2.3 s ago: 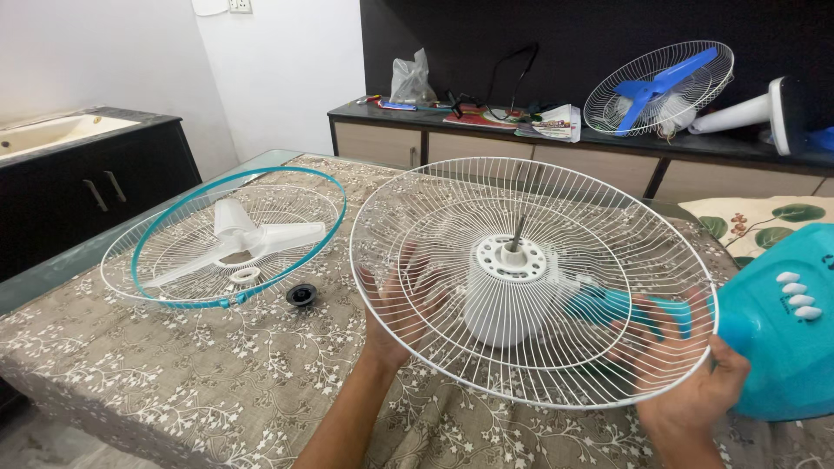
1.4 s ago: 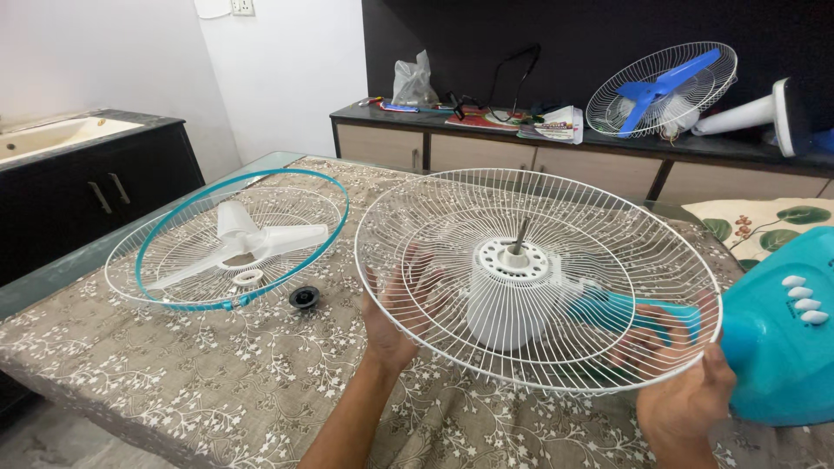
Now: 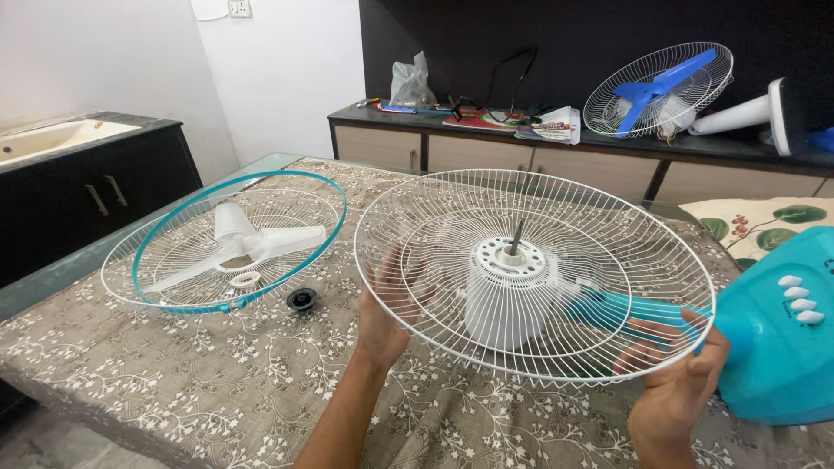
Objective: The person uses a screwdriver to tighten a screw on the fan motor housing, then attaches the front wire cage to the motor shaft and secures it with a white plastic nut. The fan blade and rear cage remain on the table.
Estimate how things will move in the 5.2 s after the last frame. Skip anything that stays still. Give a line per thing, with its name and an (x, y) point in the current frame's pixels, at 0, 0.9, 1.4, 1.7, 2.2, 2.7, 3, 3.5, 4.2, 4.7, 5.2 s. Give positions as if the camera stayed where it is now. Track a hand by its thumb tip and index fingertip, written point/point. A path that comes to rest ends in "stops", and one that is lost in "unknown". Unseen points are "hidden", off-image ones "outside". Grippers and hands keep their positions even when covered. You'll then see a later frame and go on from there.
white plastic ring nut: (245, 280) (245, 280) (245, 280) (245, 280) (245, 280) (245, 280) (245, 280) (245, 280) (249, 276) (258, 248) (355, 177)
left hand: (368, 264)/(403, 243) (345, 268)/(392, 239) (359, 267)/(408, 246) (357, 268)/(410, 250) (357, 267)/(408, 249) (357, 274)/(405, 255) (354, 279)/(392, 263) (385, 288)/(382, 289) (255, 277)/(256, 268) (259, 247)/(261, 241) (337, 168)/(341, 147)
right hand: (703, 356)/(691, 318) (714, 342)/(694, 288) (728, 340)/(701, 292) (724, 340)/(701, 295) (716, 333)/(691, 295) (726, 350)/(697, 304) (695, 353)/(660, 330) (558, 371)/(568, 360) (534, 390)/(545, 362) (528, 386)/(537, 355) (465, 403)/(476, 399)

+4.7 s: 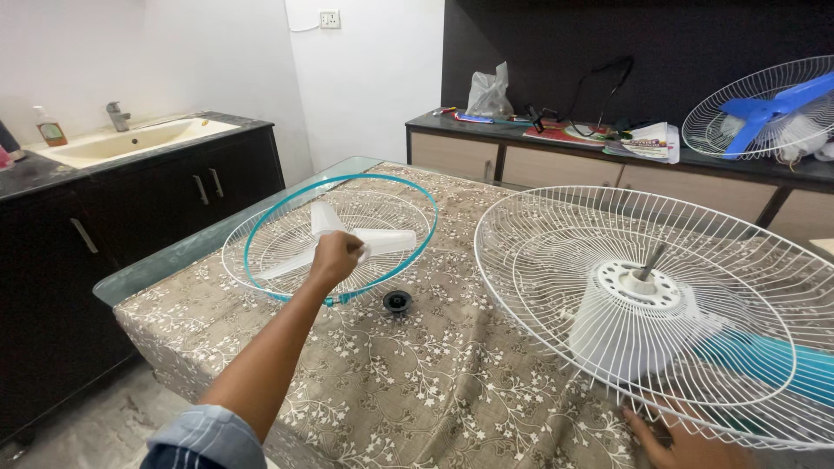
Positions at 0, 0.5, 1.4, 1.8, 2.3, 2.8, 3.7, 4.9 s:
white wire fan cage: (653, 296) (653, 296) (651, 294) (651, 293) (645, 291) (618, 255) (637, 279) (730, 316)
white plastic ring nut: (361, 250) (498, 193) (628, 278) hidden hidden hidden (467, 260) (518, 279)
teal fan body with white motor: (782, 365) (782, 365) (782, 365) (782, 365) outside outside outside outside
left hand: (362, 249)/(363, 244) (480, 183)/(482, 163) (612, 270)/(618, 254) (583, 248)/(578, 267) (485, 224)/(471, 241) (467, 263)/(474, 249) (474, 259)/(480, 239) (525, 295)/(530, 262)
right hand: (634, 425)/(643, 392) (591, 435)/(604, 433) (688, 352)/(684, 286) outside (777, 386)/(774, 339) (769, 328)/(777, 290) (782, 322)/(790, 287) (814, 368)/(817, 335)

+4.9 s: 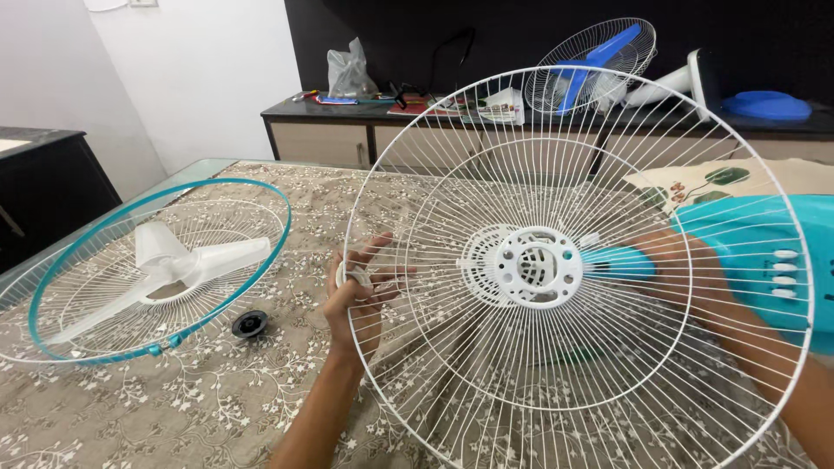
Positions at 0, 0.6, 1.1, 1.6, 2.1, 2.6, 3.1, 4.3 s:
white wire fan cage: (547, 270) (558, 297) (563, 313) (563, 313) (543, 320) (531, 311) (516, 294) (532, 263)
white plastic ring nut: (353, 278) (365, 295) (366, 305) (376, 312) (427, 321) (456, 302) (451, 303) (445, 306)
teal fan body with white motor: (671, 264) (680, 273) (694, 280) (686, 278) stops
left hand: (365, 293)/(366, 255) (382, 308)/(378, 272) (384, 318)/(379, 278) (365, 289)/(388, 268) (434, 317)/(460, 318) (476, 298)/(503, 299) (468, 300)/(492, 298) (450, 292)/(472, 287)
right hand: (627, 292)/(626, 263) (638, 294)/(636, 263) (672, 289)/(669, 257) (761, 342)/(700, 309) (728, 339)/(680, 309) (713, 338)/(686, 289) (697, 333)/(681, 283) (703, 291)/(680, 259)

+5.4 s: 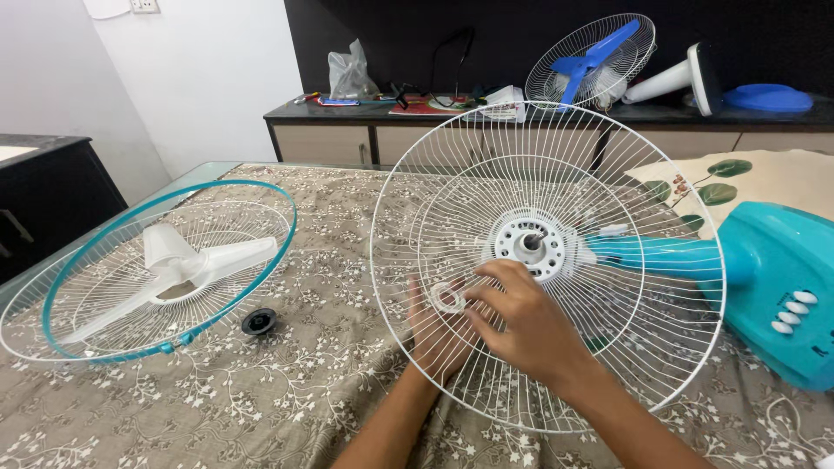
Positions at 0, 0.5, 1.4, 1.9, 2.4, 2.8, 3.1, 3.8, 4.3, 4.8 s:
white plastic ring nut: (447, 297) (424, 294) (385, 290) (409, 248) (510, 297) (503, 288) (499, 287) (490, 309) (554, 280) (551, 268)
left hand: (412, 283)/(465, 274) (415, 284)/(461, 271) (365, 273)/(387, 273) (428, 233)/(420, 237) (501, 284)/(495, 267) (354, 259)/(363, 255) (440, 272)/(463, 271) (499, 307)/(503, 313) (479, 277)/(508, 286) (449, 273)/(500, 275)
right hand: (465, 315)/(468, 298) (438, 305)/(445, 271) (456, 319)/(457, 294) (468, 313)/(477, 279) (500, 296)/(510, 281) (497, 295)/(503, 274) (494, 300)/(498, 275) (486, 307)/(493, 295) (508, 299)/(559, 247) (509, 277)/(550, 231)

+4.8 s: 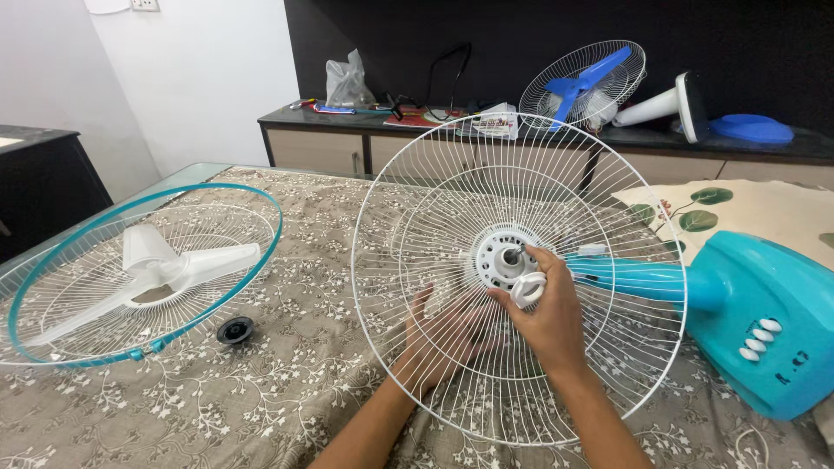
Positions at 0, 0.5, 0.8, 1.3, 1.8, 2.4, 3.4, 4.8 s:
white plastic ring nut: (526, 289) (559, 277) (567, 278) (564, 283) (554, 264) (518, 259) stops
right hand: (485, 296)/(529, 251) (512, 297)/(556, 257) (524, 297)/(558, 256) (523, 299)/(557, 262) (528, 270)/(549, 244) (499, 273)/(525, 213) (521, 289)/(523, 248) (519, 288)/(523, 244)

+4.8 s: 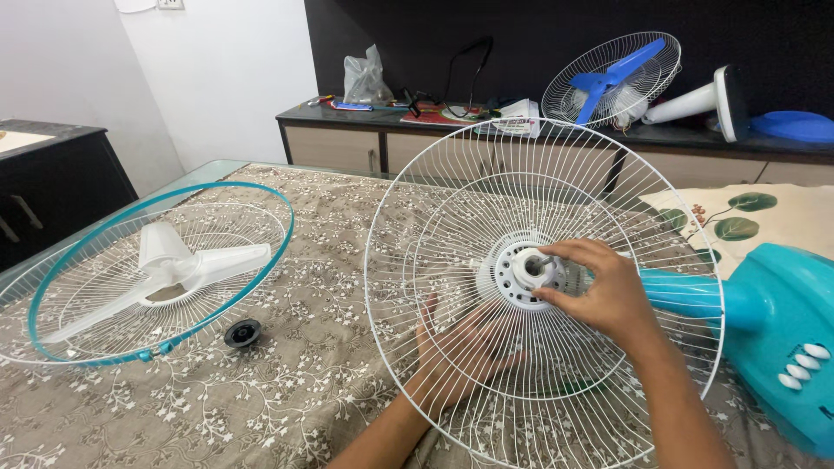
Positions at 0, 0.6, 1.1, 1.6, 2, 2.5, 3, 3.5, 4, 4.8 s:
right hand: (535, 300)/(540, 252) (529, 295)/(554, 267) (516, 298)/(538, 247) (516, 292)/(555, 273) (515, 299)/(545, 256) (513, 304)/(536, 243) (515, 298)/(547, 248) (512, 301)/(552, 271) (513, 300)/(553, 266) (510, 307)/(534, 244)

